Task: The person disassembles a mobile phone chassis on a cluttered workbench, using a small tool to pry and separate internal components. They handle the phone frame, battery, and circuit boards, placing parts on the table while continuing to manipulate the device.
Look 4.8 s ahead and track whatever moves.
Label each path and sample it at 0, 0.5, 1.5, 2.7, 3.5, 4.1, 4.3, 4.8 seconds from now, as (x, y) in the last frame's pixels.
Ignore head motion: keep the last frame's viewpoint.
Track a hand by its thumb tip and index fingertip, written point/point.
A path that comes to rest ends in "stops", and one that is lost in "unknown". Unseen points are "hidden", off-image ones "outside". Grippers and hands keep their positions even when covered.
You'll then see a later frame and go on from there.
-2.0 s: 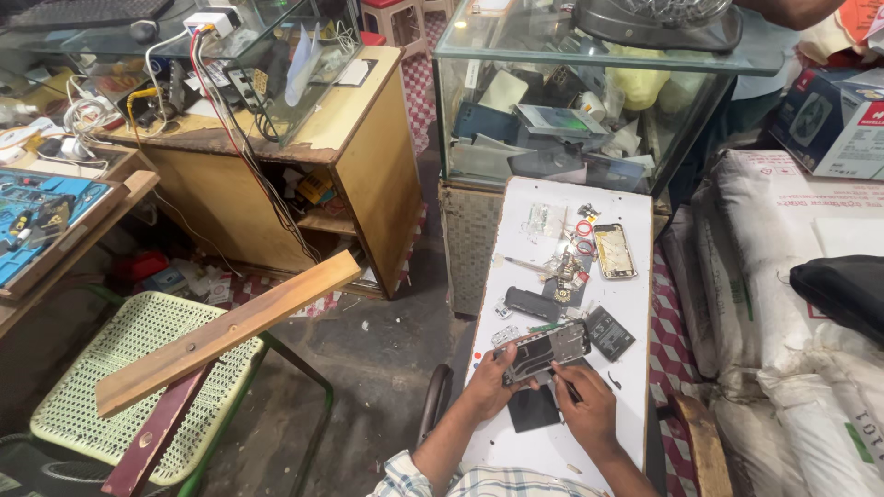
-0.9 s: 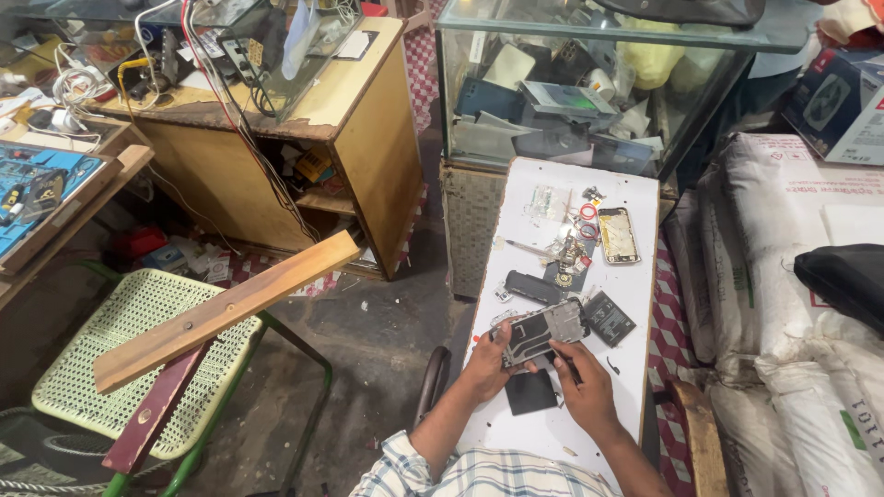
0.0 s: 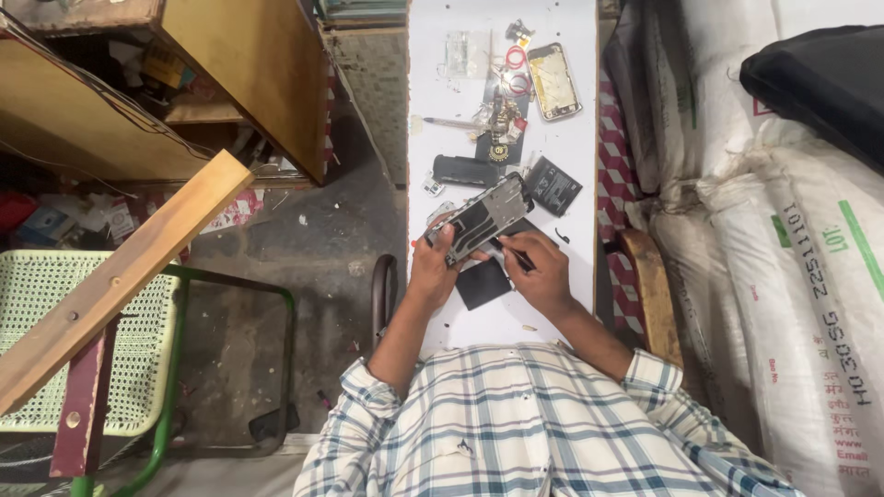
thin dark-handled pry tool: (517, 254) (520, 254) (495, 264) stops
right hand: (506, 249)/(507, 240) (509, 245)/(511, 238) (485, 257)/(480, 247) stops

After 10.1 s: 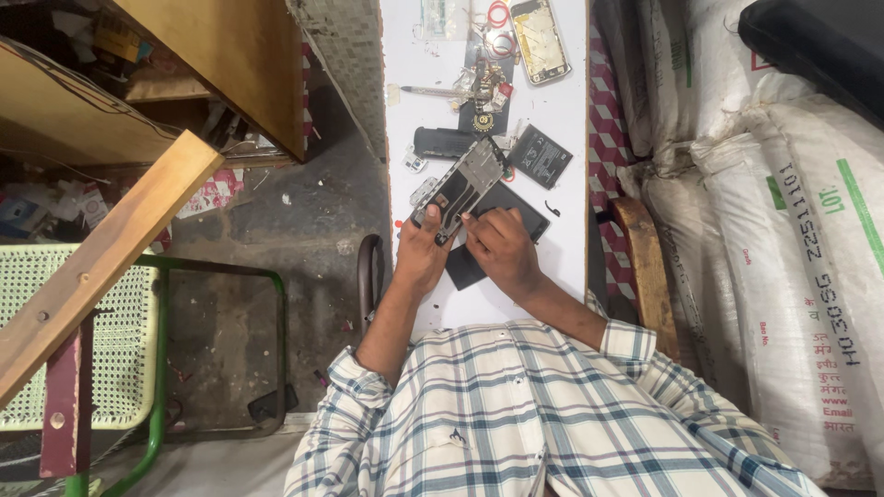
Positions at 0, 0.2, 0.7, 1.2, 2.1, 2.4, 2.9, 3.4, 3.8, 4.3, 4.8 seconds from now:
grey metal phone chassis: (461, 188) (460, 188) (462, 188) (461, 188) (458, 190) (457, 195) (456, 195) (460, 201) (464, 206) stops
thin dark-handled pry tool: (478, 239) (478, 238) (488, 230) (480, 241) (475, 241) (478, 241) (483, 240) (499, 241) (547, 222) stops
left hand: (428, 207)/(448, 195) (427, 206)/(449, 196) (426, 206)/(447, 194) (427, 206)/(447, 193) (427, 208)/(447, 197) (446, 222)/(436, 221) (423, 207)/(445, 198) stops
right hand: (468, 230)/(462, 216) (469, 229)/(462, 217) (473, 219)/(475, 218) (464, 230)/(470, 233) (460, 226)/(469, 240) (466, 232)/(470, 234) (469, 233)/(464, 218) (486, 233)/(484, 217) (532, 210)/(534, 193) (534, 209)/(529, 186) (529, 210)/(526, 187)

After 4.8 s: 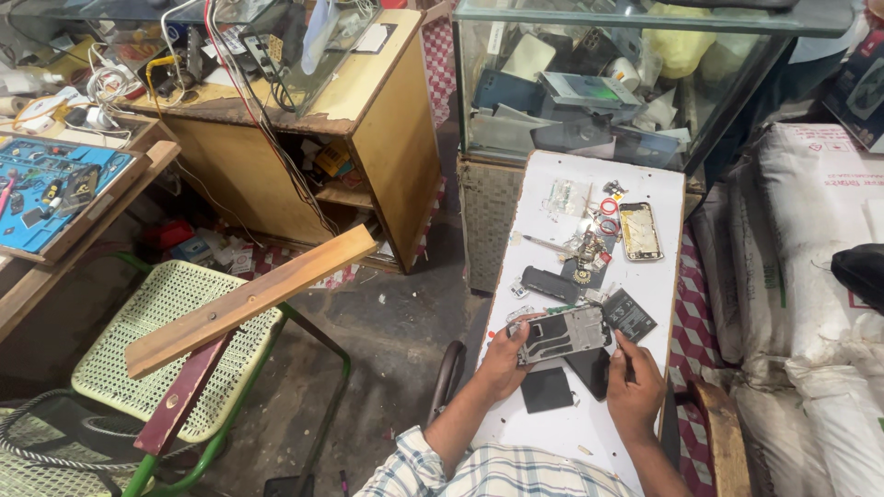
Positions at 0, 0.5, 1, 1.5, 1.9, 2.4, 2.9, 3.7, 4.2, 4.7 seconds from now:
right hand: (616, 353)/(617, 332) (616, 352)/(618, 332) (615, 353)/(617, 333) (616, 351)/(616, 333) (615, 353)/(615, 333) (616, 354)/(616, 334) (624, 357)/(625, 338) (622, 356)/(624, 338) (624, 356)/(626, 342) (611, 360)/(597, 347)

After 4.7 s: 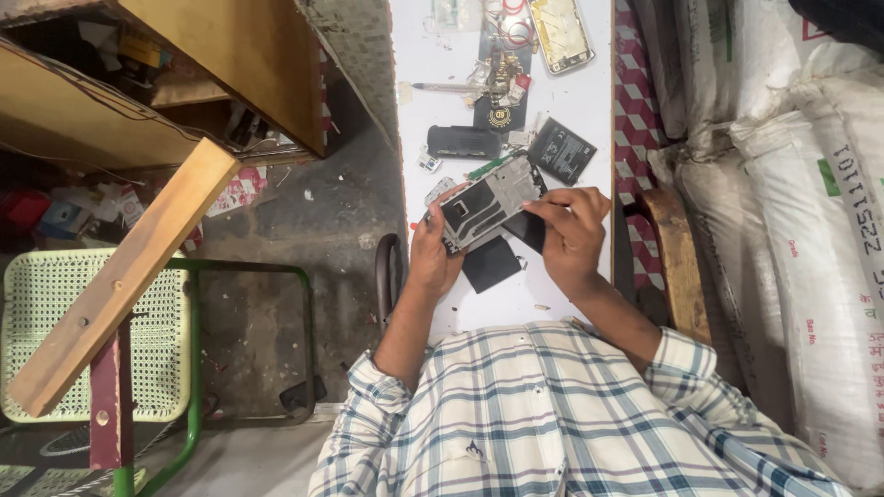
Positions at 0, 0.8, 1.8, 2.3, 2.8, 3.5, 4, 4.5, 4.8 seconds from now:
grey metal phone chassis: (488, 202) (475, 193) (425, 200) (446, 201) (461, 199) (441, 202) (463, 206) (463, 206) (487, 212)
thin dark-handled pry tool: (547, 206) (548, 219) (541, 190) (534, 182) (543, 193) stops
tiny pale phone side button: (541, 306) (541, 306) (541, 306) (541, 306) (541, 306) (541, 306) (551, 301) (563, 292) (589, 267)
left hand: (429, 204)/(466, 188) (417, 207)/(449, 185) (370, 223)/(403, 201) (387, 217)/(428, 197) (399, 207)/(440, 186) (377, 215)/(420, 193) (400, 218)/(436, 192) (399, 217)/(437, 192) (421, 217)/(461, 198)
right hand: (546, 212)/(526, 206) (526, 215)/(538, 209) (558, 197)/(556, 182) (551, 192)/(550, 183) (529, 246)/(533, 249) (553, 310)/(559, 289) (549, 304)/(549, 300) (564, 294)/(567, 288) (600, 266)/(591, 252)

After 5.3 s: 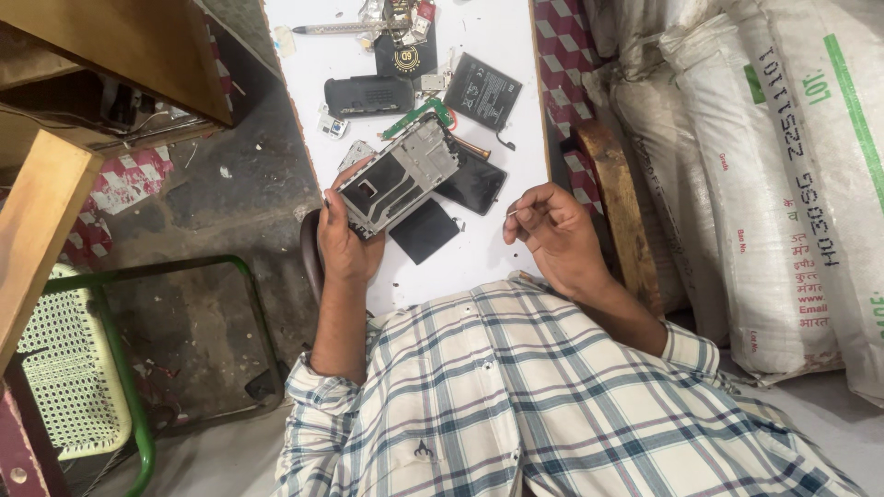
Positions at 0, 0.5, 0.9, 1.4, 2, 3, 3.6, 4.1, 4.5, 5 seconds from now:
grey metal phone chassis: (396, 174) (398, 176) (423, 182) (423, 176) stops
tiny pale phone side button: (511, 214) (486, 227) (467, 205) (454, 182) stops
left hand: (324, 191)/(368, 163) (325, 191)/(370, 164) (350, 200)/(391, 171) (362, 193)/(400, 169) (367, 199)/(404, 166) (364, 190)/(408, 166) stops
right hand: (523, 212)/(520, 207) (499, 228)/(499, 216) (478, 210)/(472, 205) (457, 181)/(458, 177) (455, 182)/(451, 176) (458, 180)/(449, 178) stops

